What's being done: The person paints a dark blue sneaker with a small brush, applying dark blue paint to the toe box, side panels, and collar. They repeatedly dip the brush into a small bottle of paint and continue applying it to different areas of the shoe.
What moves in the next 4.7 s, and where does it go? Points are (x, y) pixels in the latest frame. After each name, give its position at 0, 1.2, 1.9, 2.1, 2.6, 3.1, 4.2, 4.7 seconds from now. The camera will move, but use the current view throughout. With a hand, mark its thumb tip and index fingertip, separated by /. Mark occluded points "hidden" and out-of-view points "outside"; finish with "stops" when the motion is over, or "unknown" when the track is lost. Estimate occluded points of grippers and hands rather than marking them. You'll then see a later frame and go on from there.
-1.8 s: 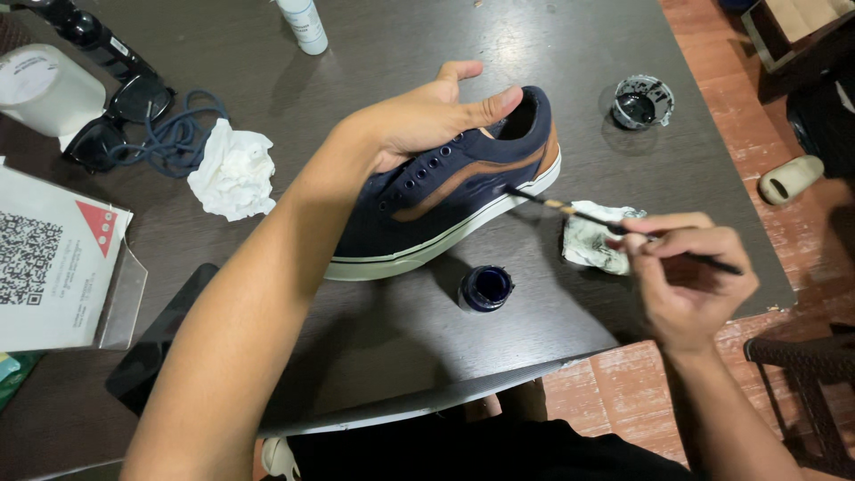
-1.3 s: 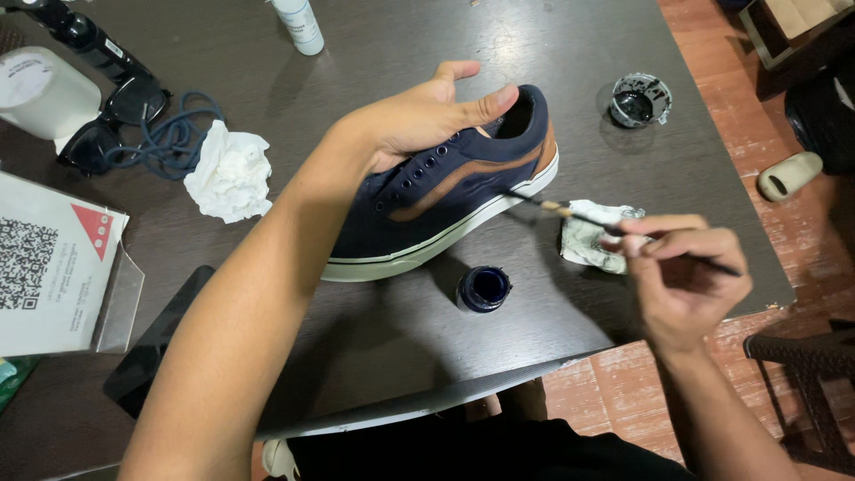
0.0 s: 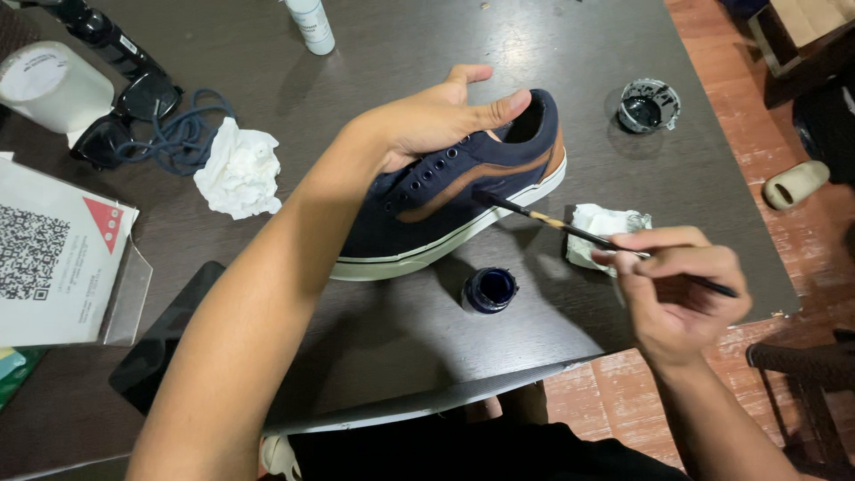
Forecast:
dark blue sneaker with brown stripe: (454, 195) (454, 194) (455, 196) (454, 196) (454, 198) (460, 211) (443, 209) (479, 140)
black paintbrush with tan band: (598, 240) (614, 234) (620, 244) (644, 232) (632, 248) (739, 250) (760, 244) (746, 275)
left hand: (521, 96)/(488, 75) (519, 102)/(485, 74) (524, 101)/(488, 78) (524, 104)/(493, 81) (525, 107)/(495, 85) (543, 162)/(500, 104) (378, 316)/(288, 216) (405, 208)/(328, 118)
right hand: (620, 256)/(643, 272) (632, 242)/(661, 261) (642, 255)/(669, 271) (665, 237)/(692, 255) (652, 257)/(683, 273) (782, 263)/(811, 290) (741, 359)/(799, 302) (815, 332)/(812, 337)

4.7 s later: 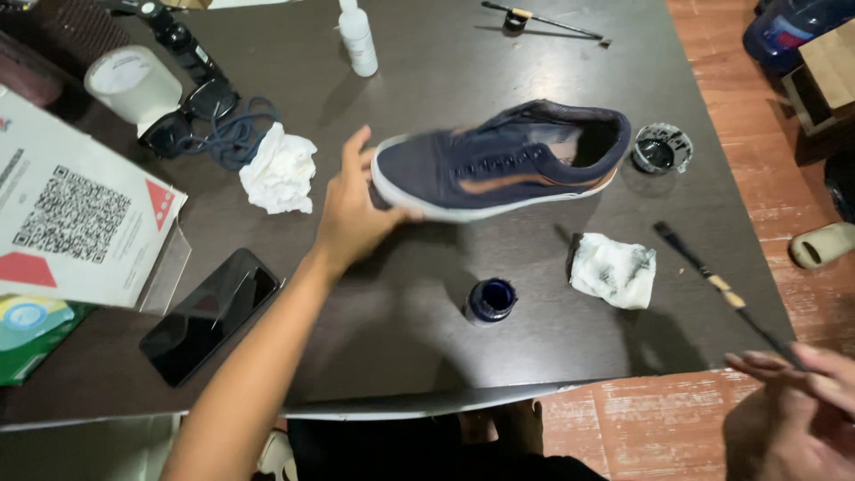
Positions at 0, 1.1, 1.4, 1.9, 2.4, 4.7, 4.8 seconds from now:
dark blue sneaker with brown stripe: (500, 163) (538, 119) (501, 126) stops
black paintbrush with tan band: (745, 315) (772, 253) (695, 134) hidden hidden (650, 394) (645, 394)
small bottle of dark blue paint: (490, 302) (490, 302) (490, 302) (490, 302) hidden (542, 260) (543, 263)
left hand: (425, 218)/(365, 131) (455, 106)/(472, 79) (439, 172)/(457, 148) (433, 220)/(386, 138) (428, 391)/(452, 369) (532, 266)/(551, 255) (533, 266)/(551, 260)
right hand: (810, 377)/(808, 382) (666, 324)/(737, 261) (618, 233)/(673, 161) (521, 262)/(510, 182) (662, 291)/(638, 251) outside/(709, 440) (704, 480)/(688, 414)

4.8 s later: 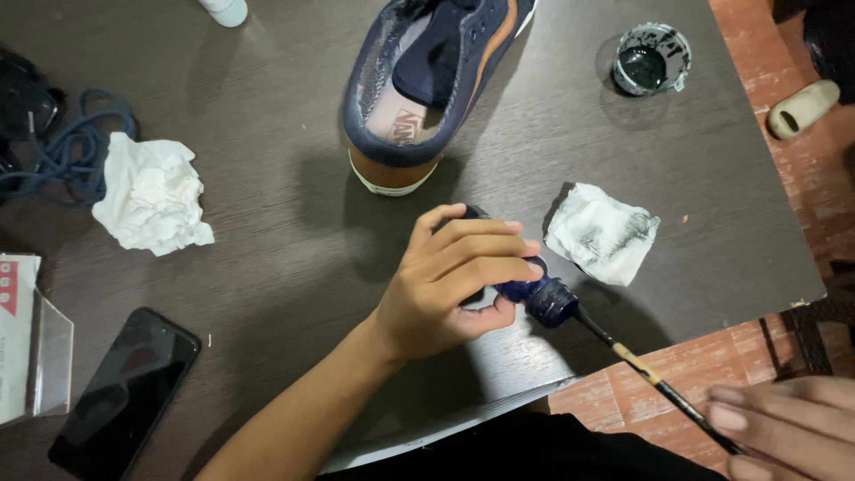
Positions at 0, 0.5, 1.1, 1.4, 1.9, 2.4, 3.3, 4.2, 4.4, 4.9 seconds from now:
dark blue sneaker with brown stripe: (434, 72) (434, 72) (434, 72) (434, 72) (434, 72) (434, 72) (457, 64) stops
black paintbrush with tan band: (657, 382) (584, 381) (718, 278) (721, 262) (679, 236) (665, 218) (694, 225) (672, 247) (659, 243) (684, 238)
small bottle of dark blue paint: (521, 277) (517, 263) (507, 269) (328, 212) (263, 119) (263, 112) stops
left hand: (510, 274)/(532, 273) (525, 294)/(529, 285) (515, 296)/(499, 262) (379, 231)/(298, 182) (292, 133)/(225, 116) (307, 147)/(190, 98) (459, 227)/(368, 167) (452, 301)/(440, 273) stops
right hand: (734, 474)/(712, 407) (615, 478)/(611, 427) (810, 258)/(779, 272) (828, 249)/(774, 258) (762, 235)/(735, 228) (720, 230)/(733, 219) (744, 240)/(769, 242) (729, 265)/(755, 260) (715, 257)/(746, 256) (748, 254)/(766, 253)

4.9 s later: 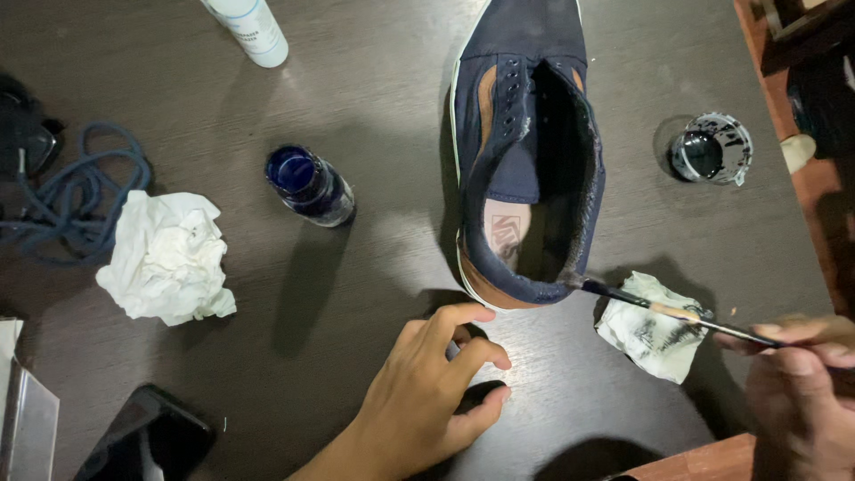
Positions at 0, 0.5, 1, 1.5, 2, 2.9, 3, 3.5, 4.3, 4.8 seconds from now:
dark blue sneaker with brown stripe: (526, 144) (526, 144) (526, 144) (526, 144) (526, 144) (526, 144) (526, 144) (526, 144) (531, 128) (483, 287)
black paintbrush with tan band: (724, 329) (703, 345) (725, 297) (703, 285) (698, 314) (711, 293) (715, 280) (710, 281) (782, 279) (733, 293)
left hand: (502, 390)/(497, 367) (502, 391)/(499, 365) (505, 393)/(504, 365) (506, 392)/(503, 364) (508, 391)/(501, 363) (508, 391)/(498, 359) (507, 391)/(495, 357) (505, 379)/(467, 350) (553, 282)/(594, 224) (399, 461)/(437, 383)
right hand: (794, 357)/(813, 361) (784, 373)/(805, 371) (797, 313)/(825, 306) (759, 298)/(785, 299) (764, 324)/(798, 315) (769, 306)/(801, 303) (774, 299)/(805, 299) (766, 297)/(799, 298) (822, 311)/(853, 325) (774, 326)/(815, 334)

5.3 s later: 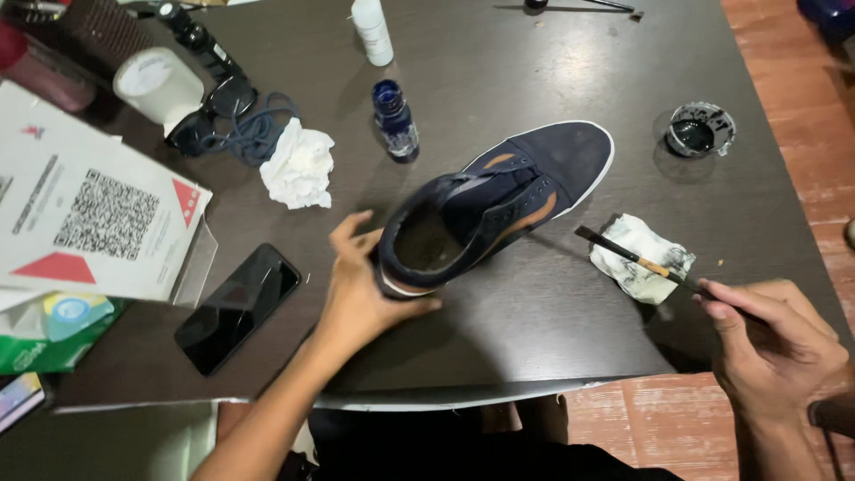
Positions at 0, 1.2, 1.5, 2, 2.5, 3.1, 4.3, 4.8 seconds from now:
dark blue sneaker with brown stripe: (492, 207) (517, 191) (516, 195) (513, 193) stops
black paintbrush with tan band: (684, 282) (711, 273) (648, 257) (684, 237) (666, 229) (674, 235) (670, 238) (667, 231)
left hand: (441, 308)/(368, 223) (455, 250)/(434, 194) (455, 252)/(434, 193) (452, 247)/(434, 193) (454, 250)/(436, 189) (455, 249)/(437, 188) (452, 248)/(435, 191) (450, 248)/(431, 196)
right hand: (712, 293)/(716, 284) (766, 302)/(762, 277) (698, 281)/(693, 249) (725, 265)/(718, 237) (706, 245)/(706, 229) (718, 256)/(719, 239) (719, 256)/(721, 235) (712, 244)/(711, 229)

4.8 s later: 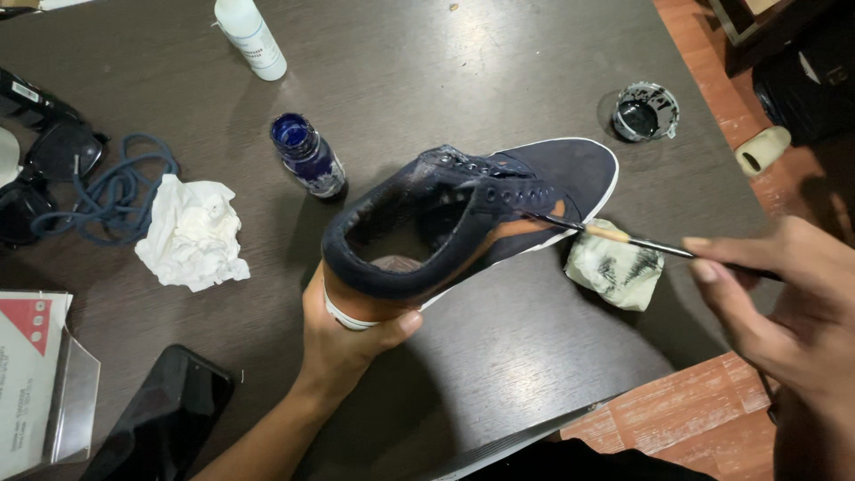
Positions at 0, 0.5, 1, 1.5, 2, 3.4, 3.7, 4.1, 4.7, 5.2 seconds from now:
black paintbrush with tan band: (649, 244) (658, 249) (672, 247) (675, 234) (676, 237) (634, 242) (637, 246) (647, 243) stops
right hand: (701, 255)/(698, 239) (694, 258)/(692, 239) (696, 257)/(694, 234) (702, 248)/(700, 234) (704, 248)/(702, 236) (679, 247)/(689, 243) (683, 258)/(693, 249) (694, 251)/(699, 245) (695, 256)/(698, 256) (699, 264)/(720, 266)

